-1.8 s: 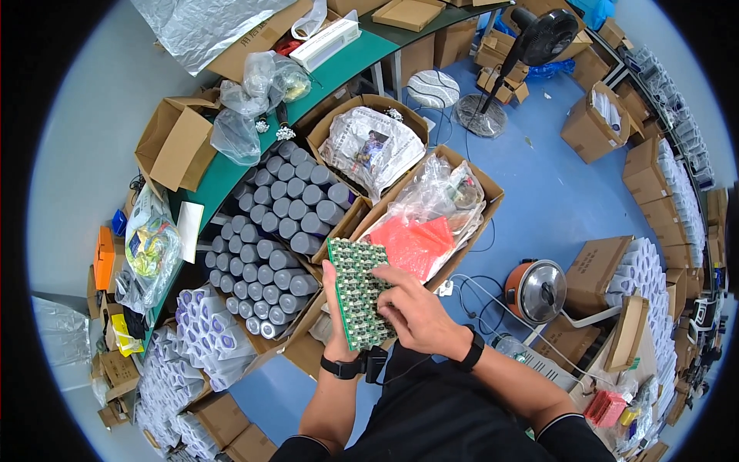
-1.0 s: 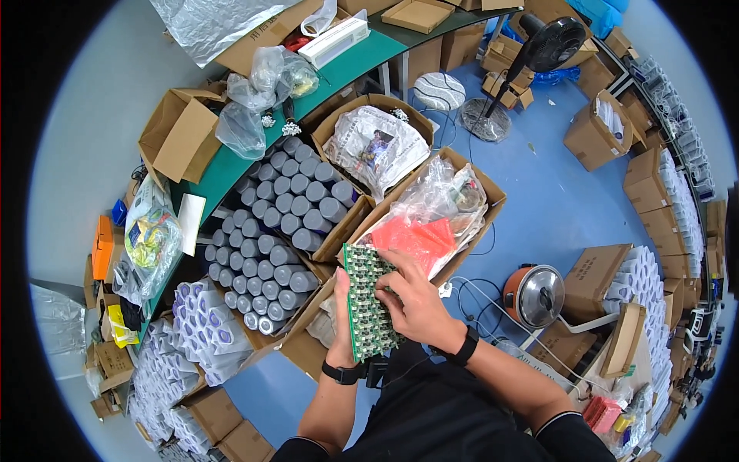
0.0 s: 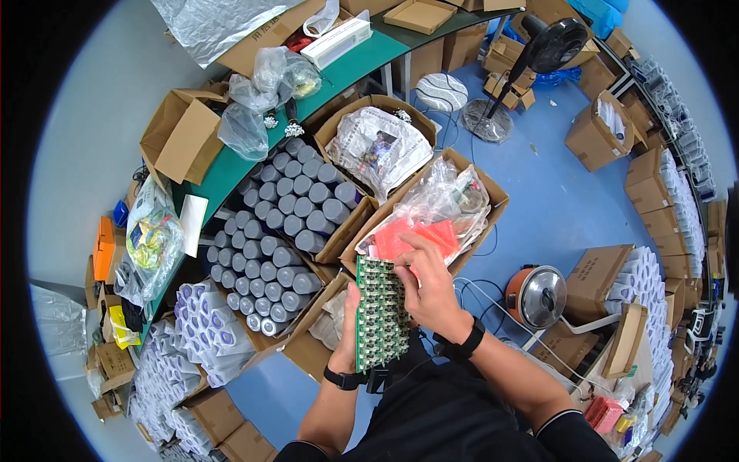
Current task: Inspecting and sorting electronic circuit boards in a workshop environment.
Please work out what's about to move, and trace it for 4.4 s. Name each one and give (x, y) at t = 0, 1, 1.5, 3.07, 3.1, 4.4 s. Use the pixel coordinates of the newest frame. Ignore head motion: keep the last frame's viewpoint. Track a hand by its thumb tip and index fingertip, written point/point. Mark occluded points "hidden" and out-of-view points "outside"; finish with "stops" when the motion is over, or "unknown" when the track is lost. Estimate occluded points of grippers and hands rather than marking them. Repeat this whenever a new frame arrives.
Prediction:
green circuit board panel: (382, 312) (388, 315) (386, 310) (372, 305) (372, 305) (357, 301)
left hand: (343, 281)/(393, 275) (368, 282)/(407, 289) (361, 278)/(397, 275) (344, 271)/(386, 265) (343, 271)/(384, 264) (322, 271)/(367, 271)
right hand: (396, 271)/(397, 263) (398, 267)/(397, 258) (393, 273)/(397, 262) (374, 310)/(374, 301) (374, 309)/(374, 299) (367, 343)/(368, 339)

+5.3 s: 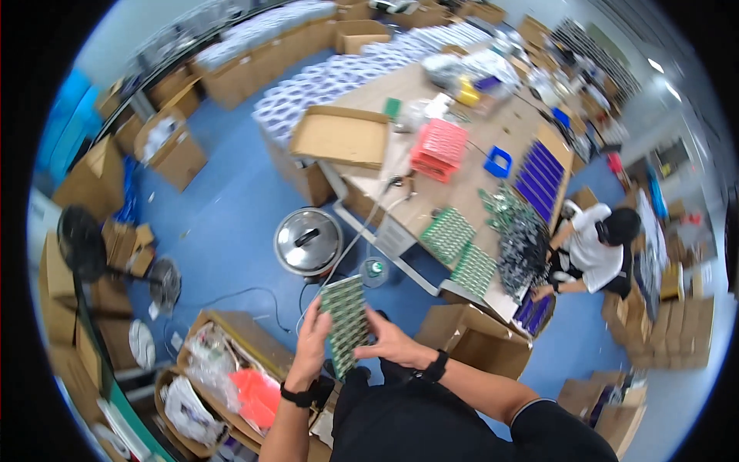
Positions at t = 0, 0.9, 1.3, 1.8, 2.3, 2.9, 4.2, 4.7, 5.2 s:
green circuit board panel: (345, 323) (470, 282) (476, 271) stops
green circuit board panel: (447, 234) (460, 229) (463, 221) (279, 344) outside outside outside stops
left hand: (322, 317)/(332, 299) (449, 265)/(439, 228) (455, 261)/(436, 218) (238, 350)/(272, 320) outside outside outside outside outside
right hand: (350, 354)/(347, 312) (456, 293)/(489, 290) (466, 266)/(477, 262) (317, 339)/(304, 342) (256, 461)/(260, 454) outside outside outside outside

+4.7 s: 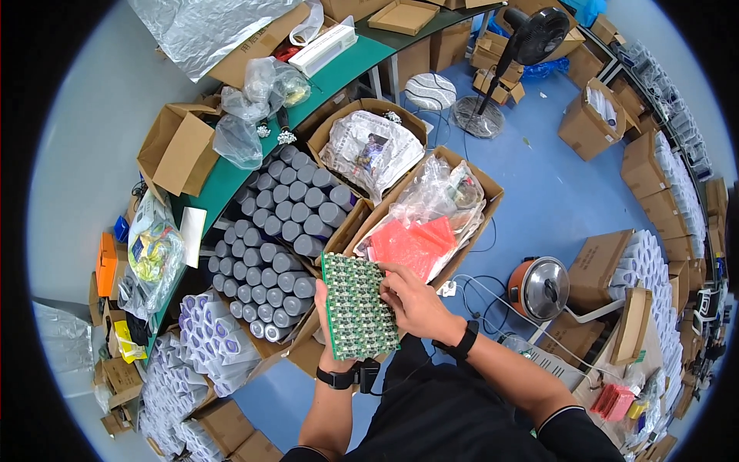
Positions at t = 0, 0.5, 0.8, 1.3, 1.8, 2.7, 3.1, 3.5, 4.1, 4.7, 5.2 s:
green circuit board panel: (360, 306) (355, 308) (360, 309) (365, 295) (367, 284) (362, 283) (362, 282) (366, 280) (366, 275) (366, 277) (369, 281)
left hand: (314, 281)/(358, 265) (307, 283)/(350, 268) (303, 293)/(351, 272) (329, 272)/(367, 270) (333, 260)/(368, 253) (324, 260)/(359, 251) (326, 259)/(361, 251) (330, 256)/(368, 248) (325, 258)/(367, 250) (330, 262)/(369, 255) (329, 266)/(369, 256)
right hand: (384, 300)/(385, 291) (381, 302)/(382, 293) (379, 310)/(380, 302) (380, 302)/(384, 296) (386, 299)/(389, 293) (386, 309)/(387, 305) (385, 314)/(387, 308) (393, 317)/(394, 312) (386, 318)/(387, 311) (381, 315)/(384, 309) (385, 302)/(385, 290)

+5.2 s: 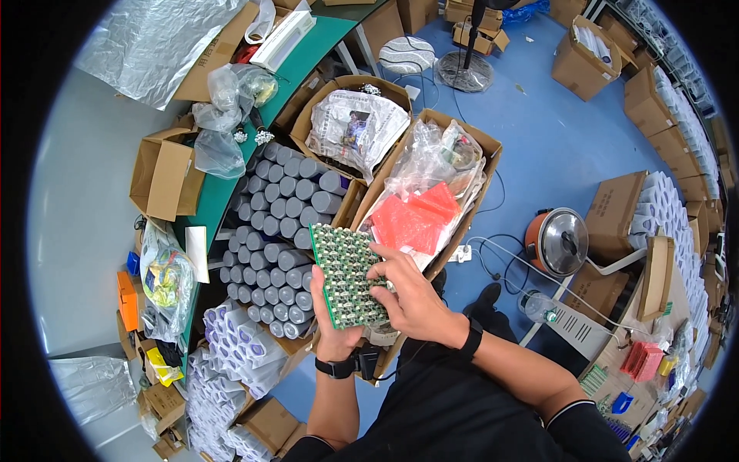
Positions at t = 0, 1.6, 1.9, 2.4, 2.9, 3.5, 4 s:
green circuit board panel: (352, 276) (363, 304) (367, 310) stops
left hand: (309, 268)/(350, 249) (327, 304)/(362, 288) (334, 310)/(369, 295) (333, 309)/(367, 294) (347, 308)/(385, 295) (343, 308)/(375, 294) (348, 310)/(372, 288)
right hand: (373, 295)/(370, 284) (375, 269)/(378, 260) (375, 266)/(377, 257) (378, 255)/(380, 244) (368, 255)/(370, 245) (363, 271)/(363, 259) (364, 278)/(364, 273)

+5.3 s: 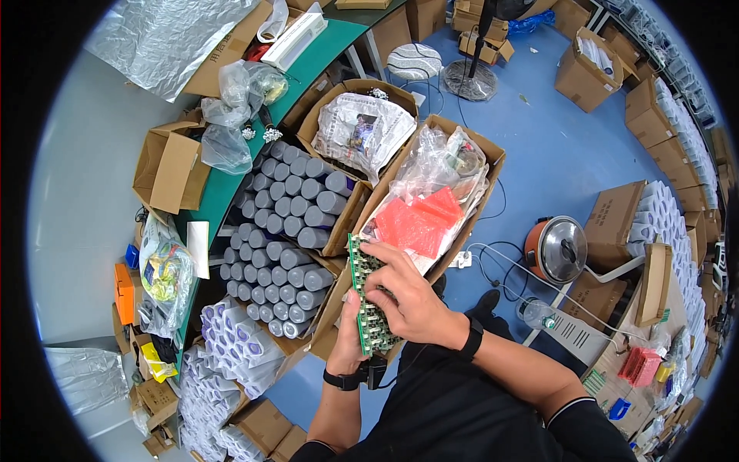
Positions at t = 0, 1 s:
right hand: (372, 294)/(371, 287) (366, 321)/(365, 315)

